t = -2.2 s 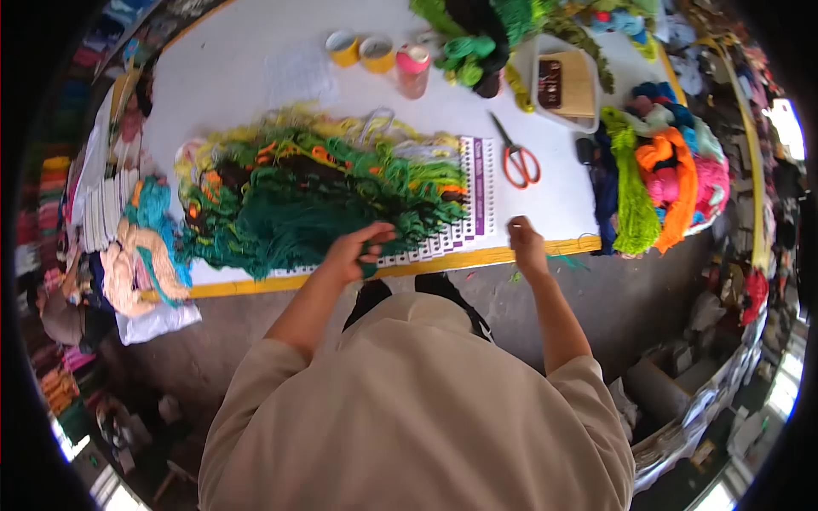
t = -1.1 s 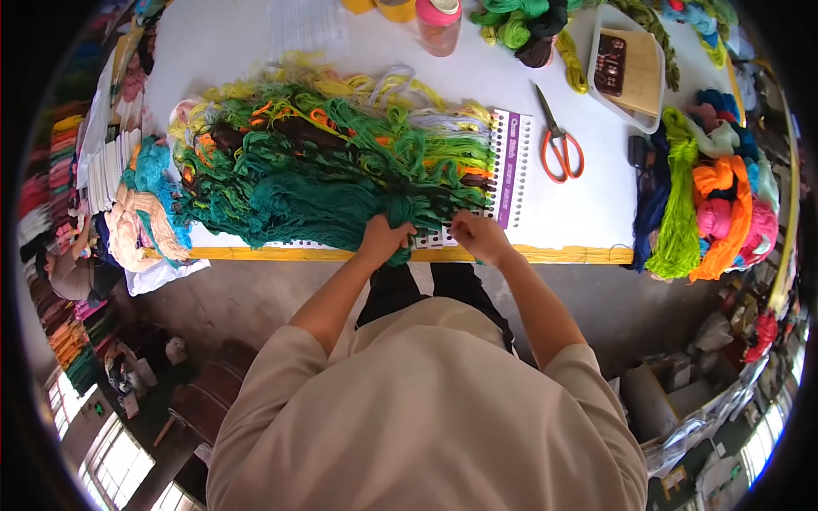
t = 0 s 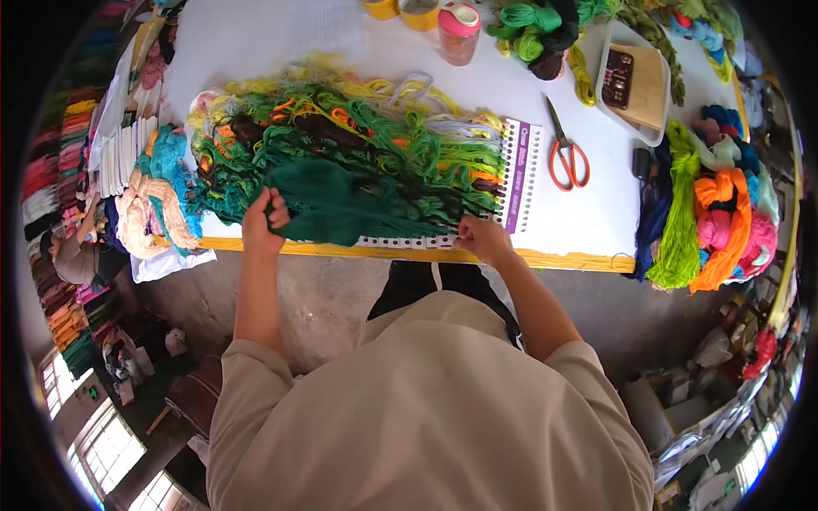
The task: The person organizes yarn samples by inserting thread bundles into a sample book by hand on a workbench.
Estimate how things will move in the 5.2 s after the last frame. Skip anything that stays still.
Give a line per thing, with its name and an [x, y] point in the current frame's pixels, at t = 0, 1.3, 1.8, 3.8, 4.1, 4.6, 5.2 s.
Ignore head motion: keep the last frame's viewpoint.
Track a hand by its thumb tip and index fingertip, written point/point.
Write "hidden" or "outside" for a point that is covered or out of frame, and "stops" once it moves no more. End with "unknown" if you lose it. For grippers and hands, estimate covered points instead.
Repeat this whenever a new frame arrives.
dark green yarn skein: [313, 202] [223, 255] [205, 285] [345, 209] [374, 210] [387, 209] [396, 209]
small teal thread bundle: hidden hidden hidden [627, 243] [580, 229] [575, 228] [560, 232]
left hand: [265, 187]/[273, 191] [261, 249]/[289, 230] [237, 305]/[271, 276] [291, 187]/[305, 179] [462, 231]/[460, 237] [466, 231]/[462, 239] [469, 229]/[473, 232]
right hand: [457, 244]/[467, 234] [289, 257]/[287, 250] [275, 279]/[276, 271] [662, 226]/[658, 221] [488, 227]/[489, 222] [481, 229]/[485, 223] [480, 231]/[481, 224]

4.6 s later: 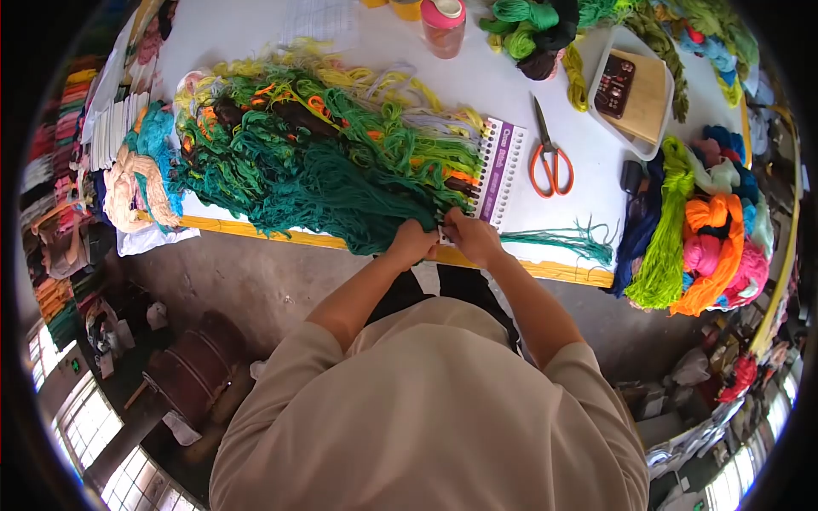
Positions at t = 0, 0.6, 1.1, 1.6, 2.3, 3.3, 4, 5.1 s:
dark green yarn skein: [355, 202] [361, 204] [335, 212] [260, 230] [216, 270] [219, 268] [239, 236] [355, 192]
small teal thread bundle: [550, 238] [533, 240] [380, 220] hidden hidden hidden hidden hidden
small teal thread bundle: hidden hidden hidden hidden hidden hidden [298, 268] [541, 259]
left hand: [435, 230]/[430, 238] [435, 230]/[439, 233] [313, 203]/[313, 211] [272, 197]/[308, 204] [240, 276]/[298, 250] [246, 277]/[306, 255] [243, 217]/[272, 228] [449, 225]/[445, 230]
right hand: [449, 230]/[454, 224] [448, 231]/[450, 224] [442, 238]/[454, 228] [420, 230]/[429, 227] [291, 275]/[292, 264] [285, 281]/[288, 265] [319, 280]/[315, 273] [463, 225]/[465, 222]

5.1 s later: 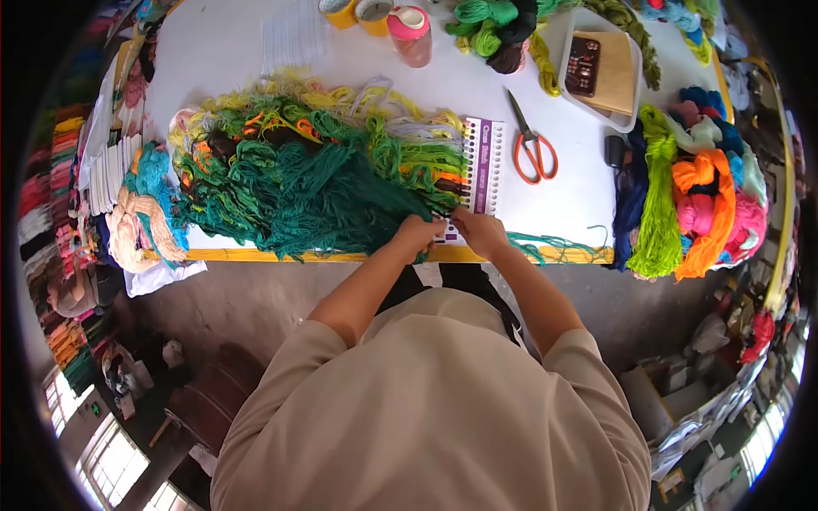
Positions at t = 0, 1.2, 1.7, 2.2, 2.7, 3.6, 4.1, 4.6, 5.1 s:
dark green yarn skein: [351, 204] [372, 205] [348, 212] [337, 218] [278, 198] [227, 253] [217, 249] [212, 255] [223, 255]
small teal thread bundle: [537, 243] [524, 240] [394, 216] [398, 221] hidden hidden hidden hidden hidden
left hand: [444, 224]/[441, 229] [455, 228]/[457, 229] [329, 203]/[334, 215] [325, 205]/[329, 224] [238, 162]/[259, 168] [252, 255]/[291, 229] [244, 253]/[267, 234] [252, 268]/[265, 255] [262, 269]/[279, 259]
right hand: [457, 222]/[459, 219] [456, 226]/[458, 218] [450, 231]/[458, 216] [448, 229]/[457, 216] [444, 231]/[454, 219] [315, 262]/[313, 256] [281, 264]/[281, 261] [285, 276]/[283, 270] [296, 280]/[290, 273]

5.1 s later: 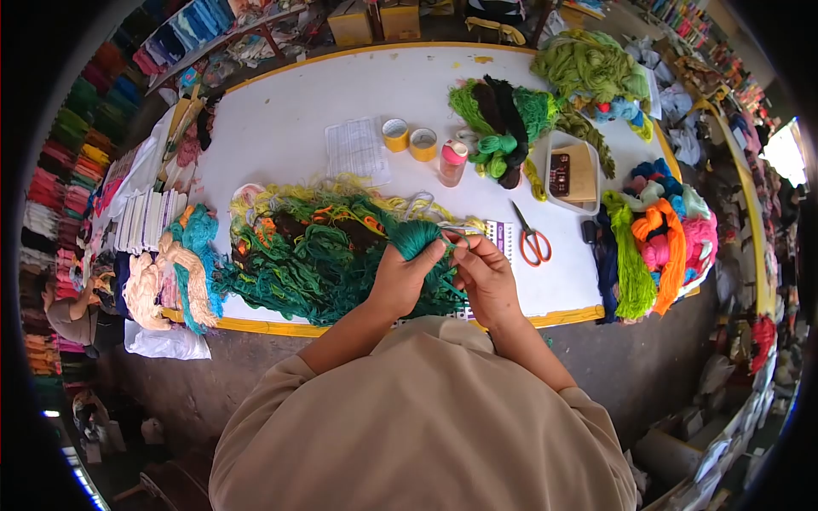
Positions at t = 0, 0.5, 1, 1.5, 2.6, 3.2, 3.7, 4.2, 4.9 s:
dark green yarn skein: [410, 239] [411, 239] [421, 240] [362, 260] [419, 274] [426, 270] [428, 267] [410, 270] [390, 268]
small teal thread bundle: hidden [464, 247] [471, 247] [551, 279] hidden hidden hidden [490, 253] [583, 253]
left hand: [442, 245]/[451, 242] [432, 234]/[454, 229] [451, 246]/[461, 233] [277, 210]/[282, 210] [483, 236]/[484, 224] [481, 236]/[485, 231] [483, 237]/[486, 230] [463, 224]/[470, 227] [403, 261]/[414, 263]
right hand: [461, 251]/[456, 249] [460, 254]/[456, 251] [467, 256]/[463, 253] [621, 285]/[617, 285] [480, 244]/[476, 242] [482, 248]/[476, 246] [488, 247]/[483, 245] [495, 255]/[496, 259] [593, 264]/[590, 258]

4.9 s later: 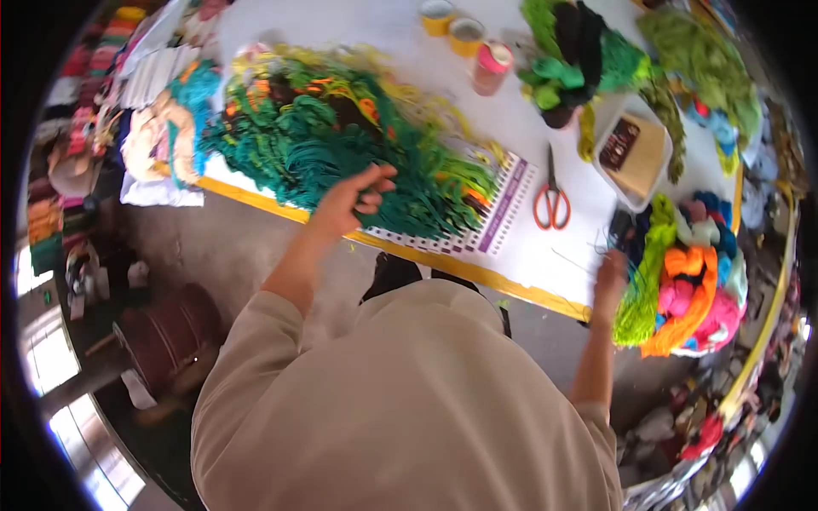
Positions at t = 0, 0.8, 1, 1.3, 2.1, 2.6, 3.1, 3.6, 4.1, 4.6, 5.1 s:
dark green yarn skein: [351, 172] [393, 203] [389, 202] [390, 198] [401, 189] [318, 133] [299, 188] [243, 144] [279, 149] [386, 41] outside
small teal thread bundle: [601, 249] [561, 248] [561, 249] [560, 250] [438, 209] hidden hidden hidden hidden hidden hidden
left hand: [369, 168]/[386, 174] [479, 236]/[474, 241] [462, 227]/[457, 231] [462, 221]/[457, 228] [384, 167]/[379, 176] [300, 147]/[333, 168] [286, 214]/[332, 224] [229, 149]/[247, 121] [197, 165]/[184, 158] [302, 127]/[317, 69] [335, 108]/[337, 111]
right hand: [605, 269]/[605, 261] [486, 238]/[488, 235] [486, 238]/[488, 237] [486, 238]/[486, 239] [477, 243]/[489, 237] [450, 234]/[464, 216] [293, 169]/[290, 148] [257, 144]/[251, 120] [348, 155]/[342, 133] [241, 30]/[274, 21] unknown

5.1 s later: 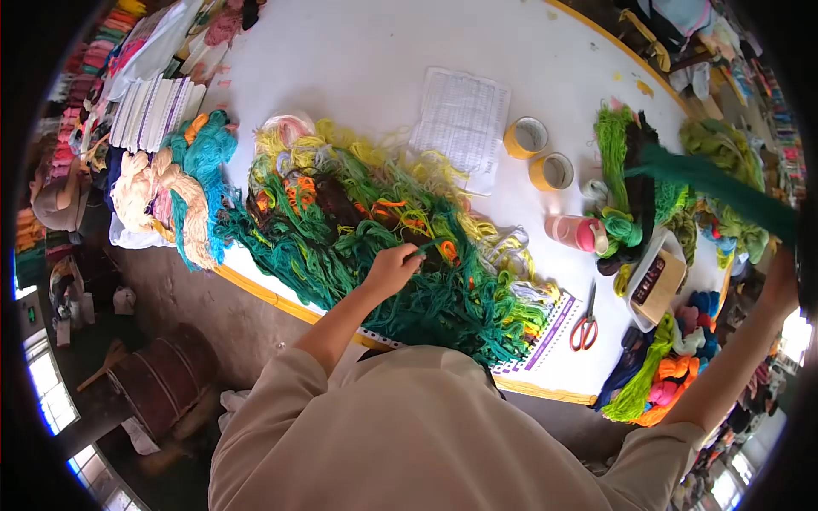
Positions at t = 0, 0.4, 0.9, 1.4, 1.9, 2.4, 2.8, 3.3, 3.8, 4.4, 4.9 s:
dark green yarn skein: [729, 192] [653, 188] stops
peach yarn skein: [188, 202] [188, 202] [188, 202] [188, 202] [192, 196] [194, 206] [213, 333] [258, 422] [239, 424] [217, 385] [215, 411]
left hand: [422, 261]/[420, 260] [419, 251]/[417, 249] [375, 271]/[375, 252] [237, 308]/[227, 295] [169, 214]/[159, 200] [156, 186]/[151, 174] [173, 379]/[151, 352] [238, 469]/[223, 461] [193, 479]/[189, 472] [172, 441]/[164, 432] [185, 455]/[192, 447]

